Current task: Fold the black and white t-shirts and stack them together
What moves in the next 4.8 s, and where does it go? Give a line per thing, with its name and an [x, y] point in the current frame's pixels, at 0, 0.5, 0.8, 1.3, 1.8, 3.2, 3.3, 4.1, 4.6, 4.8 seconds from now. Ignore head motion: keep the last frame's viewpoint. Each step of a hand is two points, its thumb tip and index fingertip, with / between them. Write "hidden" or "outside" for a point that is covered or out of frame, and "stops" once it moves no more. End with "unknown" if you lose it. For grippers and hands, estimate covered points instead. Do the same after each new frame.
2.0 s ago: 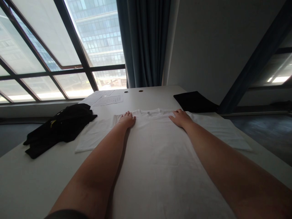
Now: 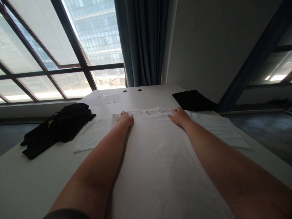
right hand: [168, 114]/[171, 111] [168, 115]/[171, 111] [168, 115]/[171, 111] [168, 114]/[171, 111] [169, 115]/[172, 112] [176, 113]/[177, 112] [176, 114]/[177, 112] [194, 118]/[195, 113] [207, 120]/[207, 116] [211, 129]/[207, 123]

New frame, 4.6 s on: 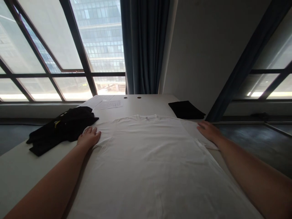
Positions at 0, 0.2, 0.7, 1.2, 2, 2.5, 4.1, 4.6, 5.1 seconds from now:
white t-shirt: [150, 161] [150, 161] [150, 161] [151, 171] [153, 173] [156, 167] [160, 167] [157, 166] [157, 164]
left hand: [100, 132]/[96, 127] [99, 132]/[96, 128] [96, 133]/[91, 133] [92, 132]/[88, 134] [115, 122]/[116, 118] [122, 137]/[121, 131] unknown
right hand: [198, 127]/[198, 124] [201, 134]/[198, 129] [206, 136]/[205, 133] [207, 135]/[208, 133] [207, 134]/[207, 132] [207, 134]/[206, 132] [213, 134]/[217, 135] [212, 132]/[211, 130] [212, 128]/[203, 121]

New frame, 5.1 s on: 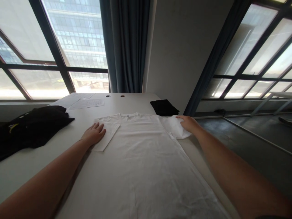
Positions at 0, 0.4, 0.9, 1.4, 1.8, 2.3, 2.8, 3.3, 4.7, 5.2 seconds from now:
white t-shirt: [136, 159] [135, 160] [128, 159] stops
right hand: [182, 122]/[176, 117] [151, 132]/[146, 121] [144, 132]/[144, 124] [149, 126]/[150, 121] [148, 125]/[149, 119] [143, 120]/[144, 115] [141, 116]/[143, 112] [141, 115]/[142, 111] [167, 176]/[163, 157] [178, 177]/[171, 164]

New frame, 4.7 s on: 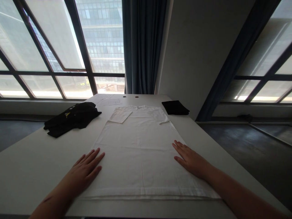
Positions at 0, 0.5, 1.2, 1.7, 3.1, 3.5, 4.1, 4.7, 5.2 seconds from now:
white t-shirt: [140, 147] [140, 147] [140, 147] [140, 147] [136, 143] [146, 146] [146, 141] stops
left hand: [99, 167]/[104, 154] [99, 167]/[103, 154] [98, 167]/[102, 154] [93, 165]/[95, 156] [94, 163]/[92, 170] unknown
right hand: [174, 157]/[171, 145] [183, 157]/[178, 149] [186, 153]/[188, 158] [165, 138]/[169, 144] unknown

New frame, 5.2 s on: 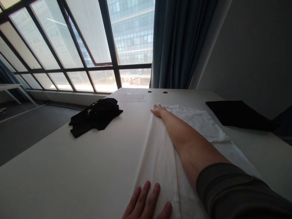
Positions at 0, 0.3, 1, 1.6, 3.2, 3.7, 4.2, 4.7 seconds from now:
white t-shirt: [178, 159] [178, 159] [178, 159] [182, 166] [172, 173] [180, 194] [180, 194] [184, 196]
right hand: [151, 110]/[154, 106] [156, 107]/[157, 103] [209, 119]/[205, 120] [213, 116]/[207, 115] [175, 137]/[170, 133] outside outside outside

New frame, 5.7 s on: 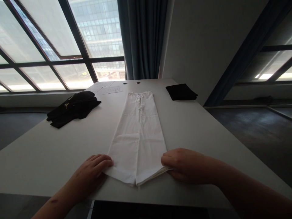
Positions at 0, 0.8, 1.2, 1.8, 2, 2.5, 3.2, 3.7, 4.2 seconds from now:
white t-shirt: [139, 134] [143, 135] [144, 129] [143, 130] [143, 130] [142, 129] [142, 149] [143, 145] [142, 140]
left hand: [100, 169]/[112, 166] [109, 163]/[112, 164] [124, 131]/[124, 128] [121, 131]/[120, 124] [121, 128]/[120, 123] [137, 143]/[138, 131] [120, 127]/[120, 124] [130, 106]/[130, 104] [123, 103]/[122, 102]
right hand: [173, 172]/[172, 174] [181, 161]/[182, 159] [165, 131]/[163, 127] [165, 132]/[167, 130] [164, 129]/[167, 131] [152, 142]/[150, 130] [156, 127]/[154, 121] [150, 103]/[149, 102] [154, 101]/[152, 98]

